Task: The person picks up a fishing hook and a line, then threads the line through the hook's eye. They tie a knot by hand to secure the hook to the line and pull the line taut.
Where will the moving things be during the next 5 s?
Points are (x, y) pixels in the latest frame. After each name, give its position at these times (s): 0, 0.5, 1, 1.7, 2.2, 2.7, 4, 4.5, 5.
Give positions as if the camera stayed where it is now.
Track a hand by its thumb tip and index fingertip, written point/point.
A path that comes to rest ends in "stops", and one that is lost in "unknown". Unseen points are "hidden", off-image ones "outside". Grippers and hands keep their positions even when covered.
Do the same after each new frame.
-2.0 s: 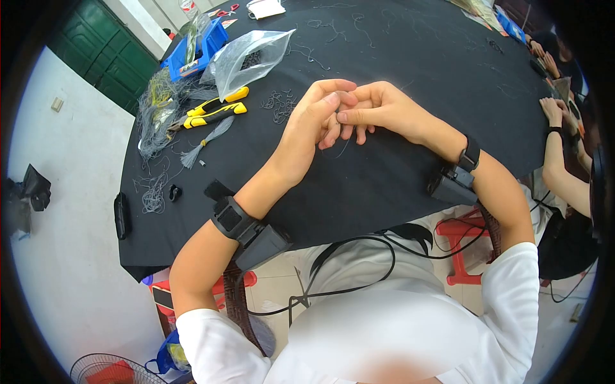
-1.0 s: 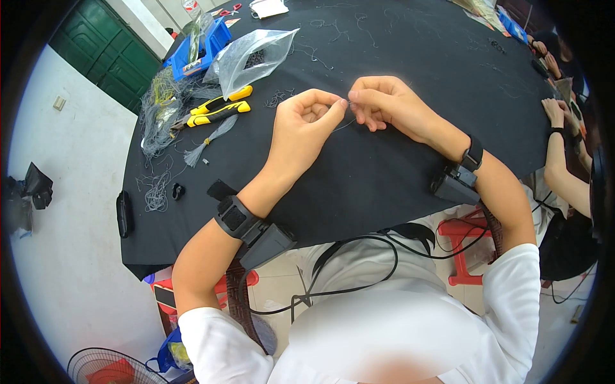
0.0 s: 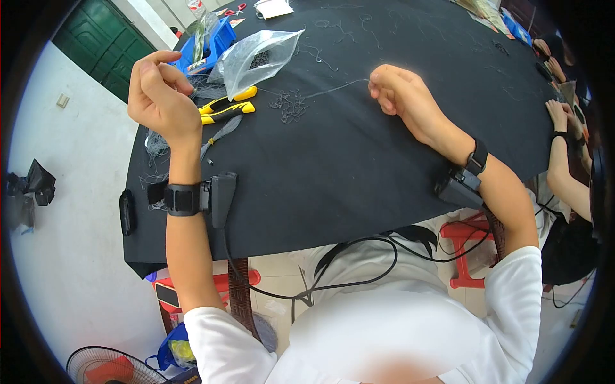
thin grey fishing line: (312, 94) (310, 116) (319, 147) (320, 148) (328, 136) (330, 140) (344, 107) (345, 114) (351, 107)
small dark fishing hook: hidden hidden hidden (293, 84) (334, 101) (347, 103) (347, 114) (345, 115) (350, 112)
left hand: (145, 64)/(179, 53) (136, 63)/(148, 43) (296, 113)/(293, 108) (297, 80)/(297, 83) (330, 97)/(333, 89) (340, 109)/(340, 104) (341, 116)/(341, 102) (340, 118)/(338, 104) (346, 107)/(353, 109)
right hand: (377, 76)/(373, 88) (373, 79)/(371, 92) (360, 132)/(362, 141) (356, 111)/(355, 117) (358, 101)/(353, 104) (358, 104)/(355, 106) (358, 107)/(352, 105) (356, 113)/(348, 112) (359, 107)/(355, 107)

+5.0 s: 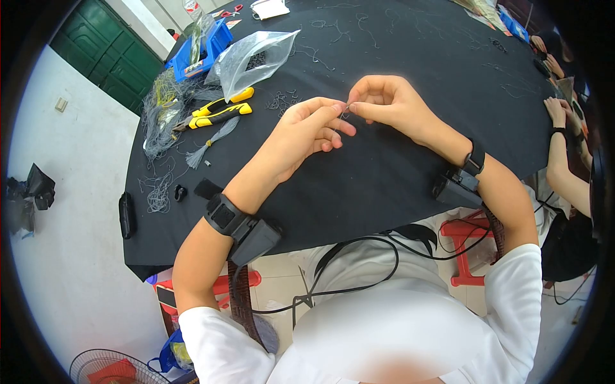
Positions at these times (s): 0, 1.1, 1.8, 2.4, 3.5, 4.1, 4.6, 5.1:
thin grey fishing line: (347, 107) (344, 102) (345, 103) (345, 104) (367, 113) (368, 90) (398, 105) (359, 130)
small dark fishing hook: (346, 111) hidden hidden hidden (368, 115) (377, 130) (387, 180) (331, 97)

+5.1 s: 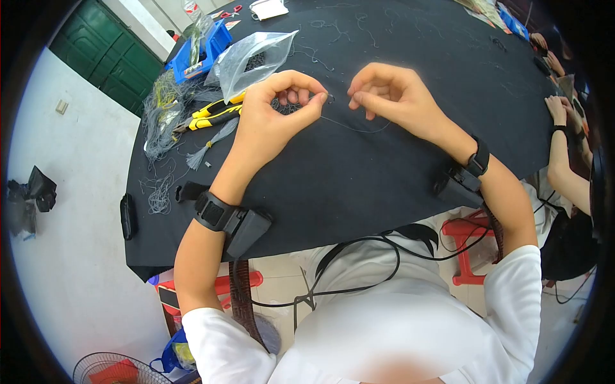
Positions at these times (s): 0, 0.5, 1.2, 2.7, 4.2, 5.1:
thin grey fishing line: (357, 131) (365, 131) (355, 126) (355, 129) (340, 119) (360, 132)
small dark fishing hook: (330, 97) (347, 120) (347, 121) (341, 110) (339, 109) (351, 116)
left hand: (320, 106)/(320, 98) (336, 121)/(337, 116) (337, 127)/(339, 122) (337, 112)/(334, 109) (334, 104)/(332, 104) (341, 114)/(341, 108)
right hand: (359, 95)/(353, 95) (356, 114)/(354, 112) (355, 121)/(353, 116) (357, 108)/(353, 110) (350, 125)/(353, 124) (355, 108)/(352, 110)

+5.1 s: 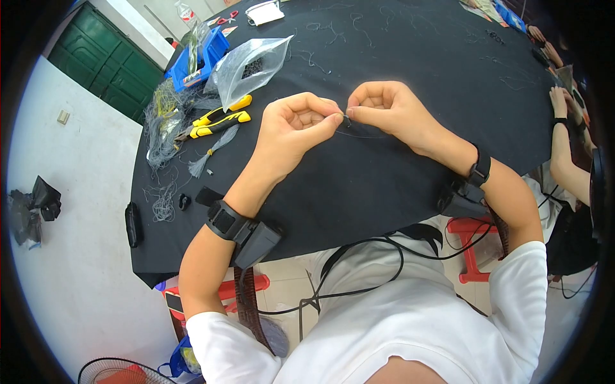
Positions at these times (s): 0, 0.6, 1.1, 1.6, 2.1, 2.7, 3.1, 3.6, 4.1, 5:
thin grey fishing line: (357, 135) (337, 124) (345, 121) (363, 119) (359, 120) (338, 119) (351, 116) (358, 120) (340, 126) (338, 123)
small dark fishing hook: (347, 120) (339, 107) (341, 110) (360, 127) (363, 127) (340, 105) (350, 115) (355, 115) (345, 112) (341, 104)
left hand: (337, 119)/(337, 113) (330, 103)/(330, 98) (336, 112)/(335, 109) (348, 126)/(347, 123) (349, 127)/(351, 120) (330, 107)/(330, 99) (341, 121)/(342, 115) (343, 116)/(345, 107) (341, 115)/(340, 108) (332, 106)/(332, 99)
right hand: (351, 112)/(349, 114) (346, 135)/(355, 133) (350, 113)/(348, 109) (355, 102)/(350, 98) (353, 106)/(351, 106) (344, 130)/(348, 127) (354, 111)/(353, 104) (349, 110)/(350, 111) (349, 132)/(353, 123) (347, 132)/(353, 128)

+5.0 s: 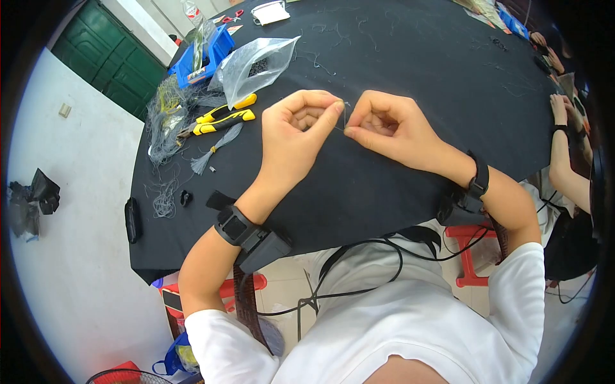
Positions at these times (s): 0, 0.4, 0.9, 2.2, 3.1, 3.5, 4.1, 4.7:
thin grey fishing line: (343, 124) (370, 122) (339, 123) (339, 133) (356, 132) (373, 129) (345, 126) (336, 116)
small dark fishing hook: (347, 106) (369, 127) (344, 103) (348, 109) (350, 113) (370, 135) (352, 111) (325, 94)
left hand: (338, 107)/(338, 100) (354, 129)/(355, 122) (334, 104)/(334, 98) (338, 108)/(340, 104) (343, 114)/(343, 111) (358, 131)/(359, 125) (342, 112)/(343, 104) (317, 93)/(317, 87)
right hand: (352, 133)/(358, 129) (364, 101)/(366, 98) (347, 124)/(348, 125) (346, 131)/(348, 133) (357, 112)/(356, 107) (360, 103)/(360, 102) (348, 125)/(345, 126) (359, 106)/(347, 102)

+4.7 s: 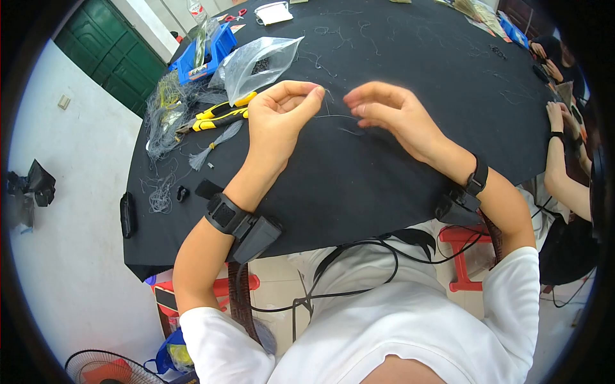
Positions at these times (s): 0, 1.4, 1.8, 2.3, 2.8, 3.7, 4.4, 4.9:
thin grey fishing line: (338, 116) (296, 108) (284, 120) (247, 88) (357, 108) (354, 110) (362, 121) (337, 94)
small dark fishing hook: (329, 94) (254, 81) (219, 85) (219, 66) (346, 95) (353, 109) (362, 120) (367, 109)
left hand: (320, 93)/(321, 86) (243, 75)/(237, 70) (211, 81)/(204, 81) (215, 69)/(215, 68) (334, 105)/(335, 93) (345, 109)/(343, 110) (355, 122)/(352, 119) (290, 86)/(304, 92)
right hand: (361, 107)/(349, 103) (345, 147)/(344, 151) (347, 162)/(350, 166) (374, 90)/(376, 90) (373, 95)/(357, 91) (363, 115)/(356, 112) (365, 123)/(364, 122) (371, 105)/(370, 104)

